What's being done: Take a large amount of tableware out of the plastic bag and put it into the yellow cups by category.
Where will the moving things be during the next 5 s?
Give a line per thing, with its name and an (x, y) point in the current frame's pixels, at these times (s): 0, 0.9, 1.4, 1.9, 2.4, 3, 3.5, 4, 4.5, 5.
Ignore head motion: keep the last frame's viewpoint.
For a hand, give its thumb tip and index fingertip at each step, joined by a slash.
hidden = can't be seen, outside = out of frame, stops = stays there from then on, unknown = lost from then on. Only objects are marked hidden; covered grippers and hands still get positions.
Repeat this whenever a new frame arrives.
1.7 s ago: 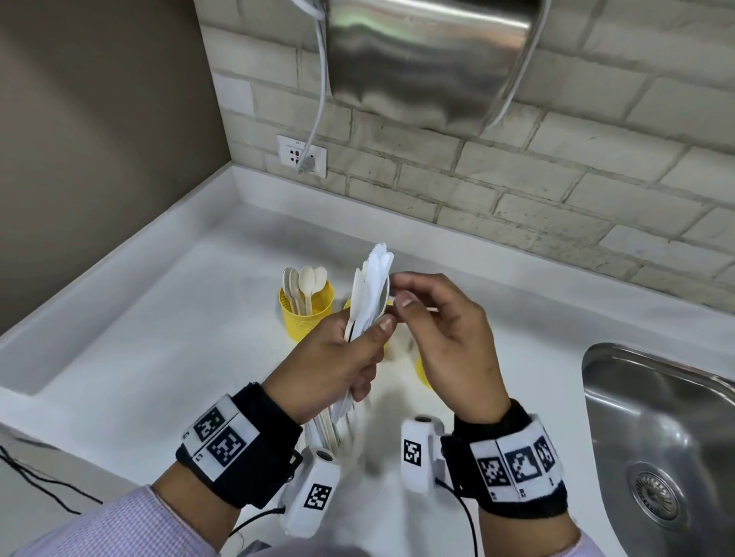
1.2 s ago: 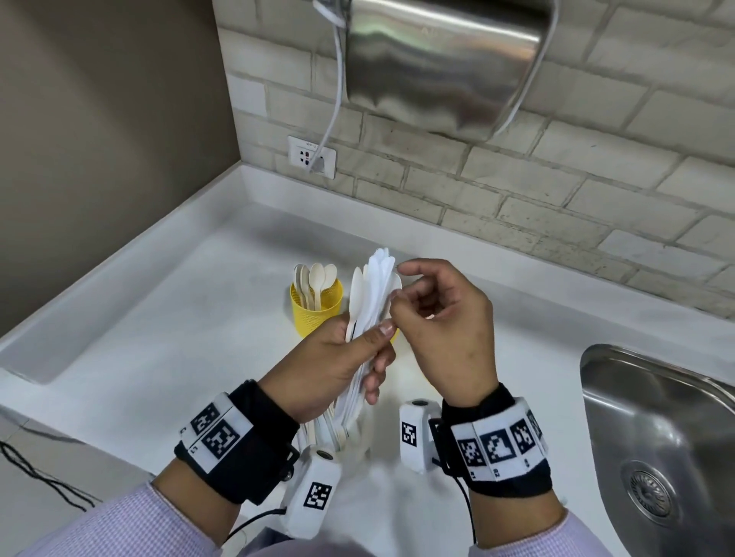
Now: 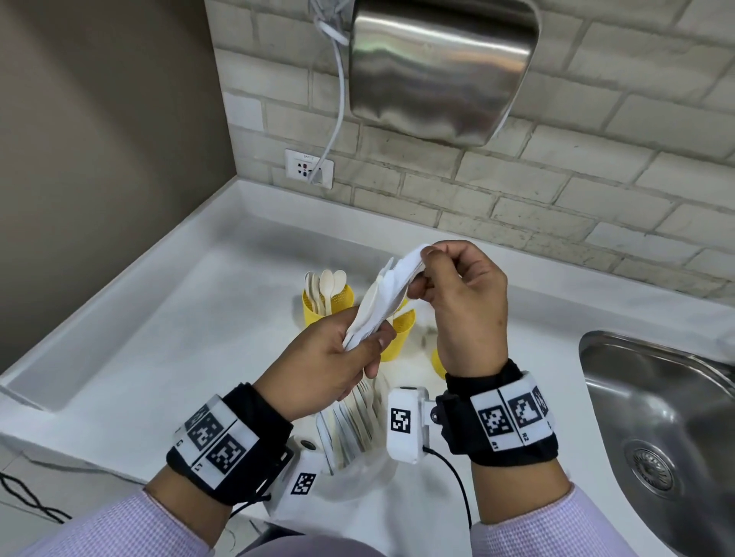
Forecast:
bunch of white plastic knives: (396, 279) (464, 278) (443, 256) (465, 248) (483, 242) (499, 251) (576, 255) (518, 254) (512, 255) (525, 258)
small bunch of white plastic spoons: (370, 310) (354, 324) (371, 319) (409, 313) (426, 311) (438, 312) (459, 320) (438, 318) (440, 319) (442, 324)
left hand: (379, 332)/(386, 342) (360, 352)/(370, 359) (378, 346)/(388, 352) (423, 338)/(430, 343) (438, 342)/(448, 344) (451, 333)/(468, 335) (466, 343)/(481, 344) (447, 336)/(464, 335) (451, 338)/(467, 340) (454, 341)/(465, 349)
right hand: (426, 250)/(420, 258) (503, 254)/(484, 254) (415, 272)/(407, 271) (441, 273)/(435, 275) (462, 263)/(456, 267) (466, 265)/(456, 272) (584, 234)/(575, 242) (485, 280)/(482, 289) (475, 284)/(475, 290) (488, 280)/(473, 287)

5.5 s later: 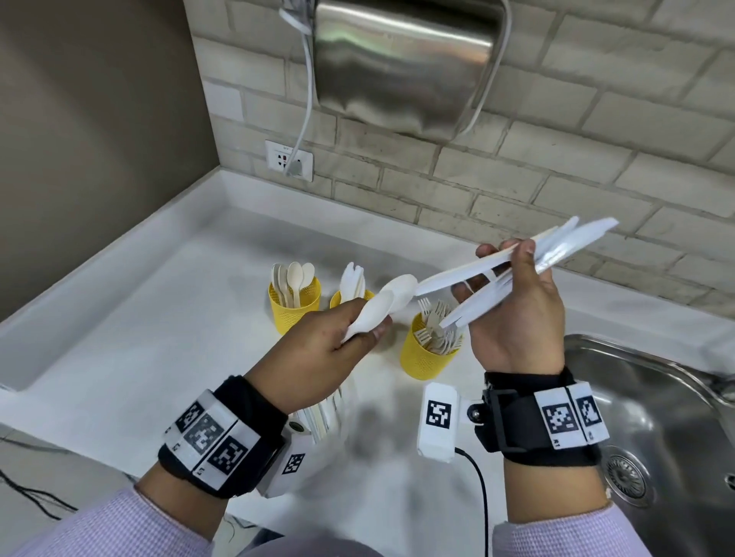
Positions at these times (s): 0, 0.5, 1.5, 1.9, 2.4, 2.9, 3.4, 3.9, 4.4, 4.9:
bunch of white plastic knives: (517, 264) (495, 277) (366, 264) (392, 246) (426, 282) (413, 278) (393, 269) (365, 297) stops
small bunch of white plastic spoons: (379, 308) (375, 290) (334, 300) (311, 304) (291, 252) (305, 283) stops
left hand: (378, 326)/(388, 319) (353, 307)/(376, 317) (316, 296)/(292, 337) (304, 301)/(307, 309) (289, 244)/(283, 245) (302, 266)/(295, 253) (298, 313)/(305, 306) (298, 314)/(305, 306) (293, 314)/(300, 306) (286, 316)/(294, 308)
right hand: (522, 241)/(504, 251) (461, 259)/(457, 287) (326, 272)/(333, 292) (350, 246)/(349, 270) (410, 263)/(396, 273) (394, 265)/(379, 276) (374, 253)/(368, 261) (373, 275)/(383, 249) (359, 311)/(369, 289) (362, 336)/(361, 333)

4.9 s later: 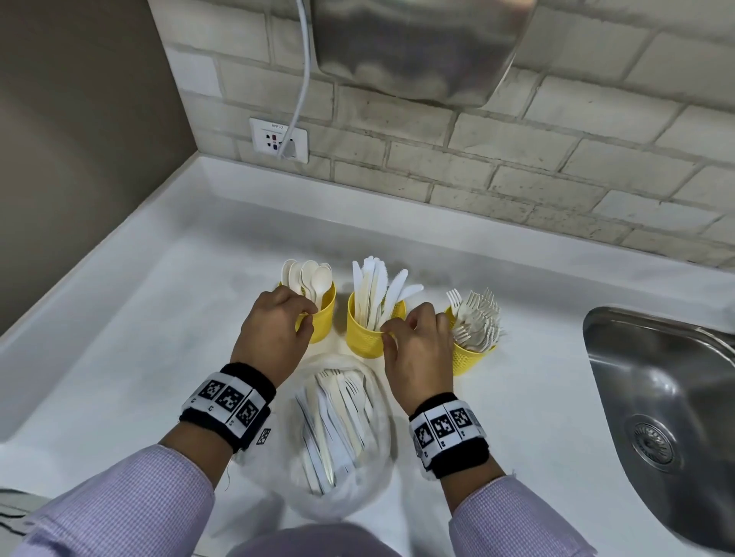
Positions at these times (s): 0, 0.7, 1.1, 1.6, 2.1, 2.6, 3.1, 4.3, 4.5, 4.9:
large bunch of mixed plastic cutlery: (334, 427) (334, 427) (334, 427) (326, 428) (333, 410) (334, 411) (337, 409) (332, 398) (329, 404) (328, 413)
left hand: (303, 325)/(311, 315) (313, 325)/(317, 306) (333, 435)/(328, 412) (311, 441)/(285, 449) (321, 423)/(307, 441) (329, 424)/(314, 443) (340, 427)/(316, 435) (336, 410)/(332, 424) (337, 410)/(330, 426) (364, 410)/(349, 418)
right hand: (391, 340)/(389, 336) (402, 344)/(397, 322) (341, 422)/(329, 407) (353, 433)/(364, 438) (345, 427)/(369, 380) (342, 432)/(366, 389) (362, 426)/(366, 387) (349, 414)/(358, 393) (349, 421)/(356, 431) (354, 428)/(339, 426)

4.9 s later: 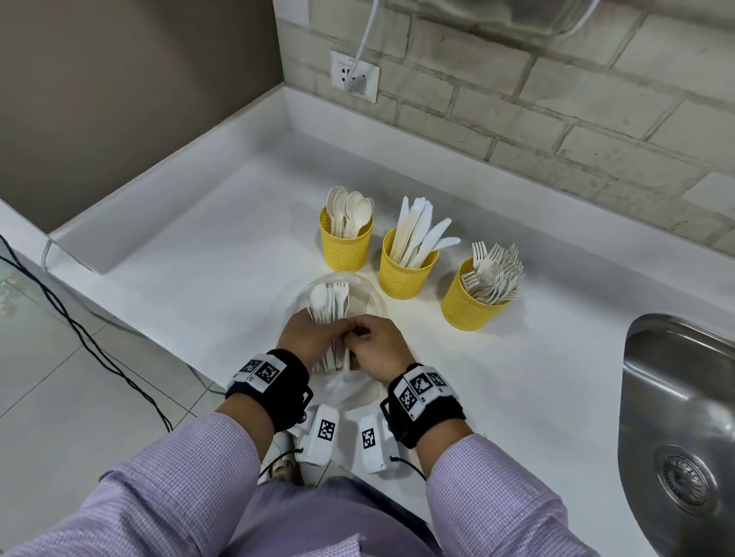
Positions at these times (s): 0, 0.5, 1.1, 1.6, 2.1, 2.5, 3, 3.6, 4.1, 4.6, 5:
large bunch of mixed plastic cutlery: (331, 320) (335, 319) (340, 315) (335, 315) (330, 308) (319, 307) (328, 307) (318, 312) (323, 312) stops
clear plastic bag: (340, 358) (340, 358) (340, 358) (340, 358) (340, 358) (340, 358) (330, 337) (333, 341) (335, 340) stops
left hand: (359, 321)/(348, 330) (352, 321)/(350, 319) (356, 327)/(354, 317) (360, 326)/(352, 322) (351, 323)/(345, 322) (334, 324)/(318, 326) (341, 321)/(316, 324) (338, 333)/(325, 325) (340, 339)/(335, 333) (346, 334)/(320, 310) (325, 332)/(304, 303)
right hand: (348, 337)/(336, 332) (356, 330)/(356, 322) (363, 329)/(357, 313) (360, 335)/(345, 320) (360, 343)/(342, 322) (363, 342)/(354, 322) (359, 341)/(364, 328) (352, 344)/(364, 351) (353, 331)/(363, 334) (376, 325)/(374, 318) (370, 323)/(366, 317)

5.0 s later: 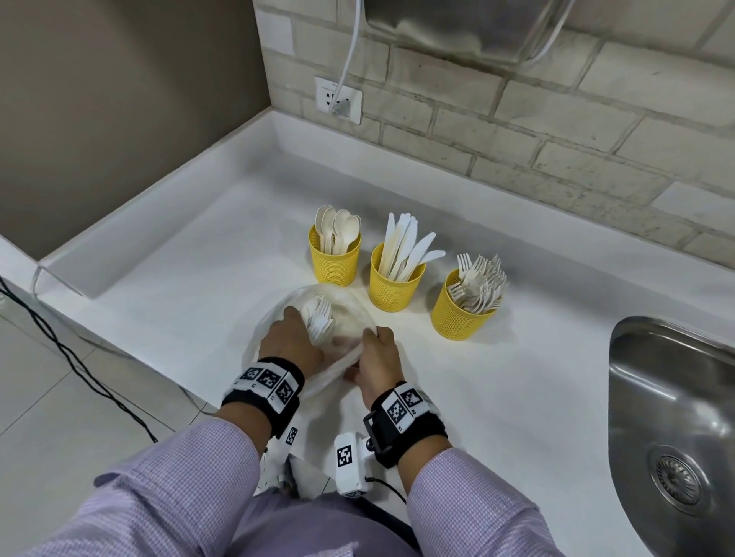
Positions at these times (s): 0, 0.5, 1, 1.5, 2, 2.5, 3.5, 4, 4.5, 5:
large bunch of mixed plastic cutlery: (316, 323) (335, 330) (340, 331) (340, 319) (331, 314) (282, 262) (403, 232) (378, 219) (406, 256) (394, 246)
clear plastic bag: (333, 354) (342, 362) (345, 369) (351, 362) (365, 347) (354, 369) (362, 370) stops
left hand: (317, 348)/(296, 319) (330, 362)/(317, 333) (340, 363)/(326, 332) (355, 344)/(332, 304) (355, 336)/(341, 302) (319, 257)/(295, 240) (444, 295)/(414, 232) (418, 257)/(407, 246) (447, 309)/(416, 269) (422, 287)/(421, 265)
right hand: (361, 336)/(357, 331) (347, 320)/(361, 324) (359, 318)/(354, 327) (364, 306)/(371, 314) (412, 285)/(404, 296) (399, 324)/(424, 314) (370, 283)/(376, 268) (380, 305)/(374, 271) (418, 274)/(399, 255) (424, 281)/(412, 282)

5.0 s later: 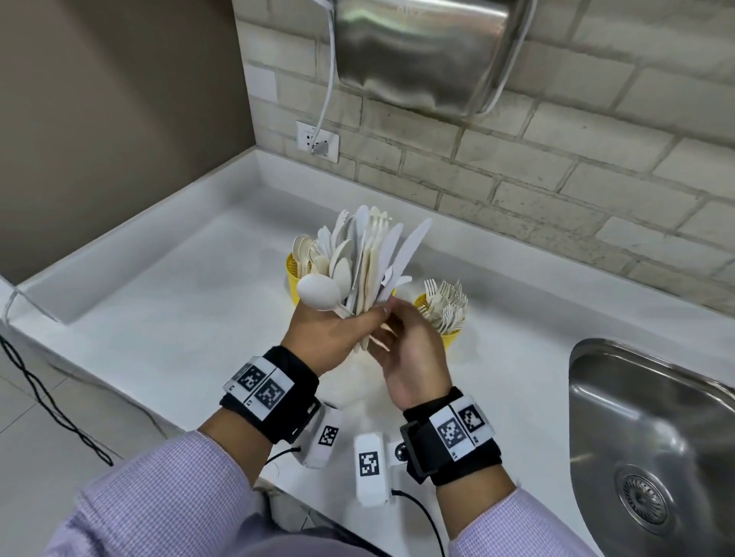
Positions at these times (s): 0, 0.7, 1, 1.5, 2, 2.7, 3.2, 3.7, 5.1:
large bunch of mixed plastic cutlery: (359, 270) (354, 270) (330, 249) (318, 242) (320, 232) (321, 234) (324, 237) (327, 242) (322, 232)
white plastic knife pair: (405, 255) (399, 264) (367, 246) (372, 218) (405, 210) (344, 233) (348, 231) (354, 227) (382, 207)
left hand: (384, 306)/(382, 286) (364, 301)/(357, 288) (356, 290)/(349, 276) (346, 275)/(334, 260) (340, 270)/(337, 267) (344, 263)/(350, 240) (342, 269)/(338, 259) (346, 278)/(345, 270) (349, 264)/(343, 257)
right hand: (388, 302)/(376, 302) (386, 288)/(387, 263) (370, 262)/(376, 249) (380, 210)/(384, 213) (409, 203)/(409, 199) (345, 222)/(347, 214) (346, 216)/(355, 207) (351, 213)/(361, 209) (372, 216)/(370, 203)

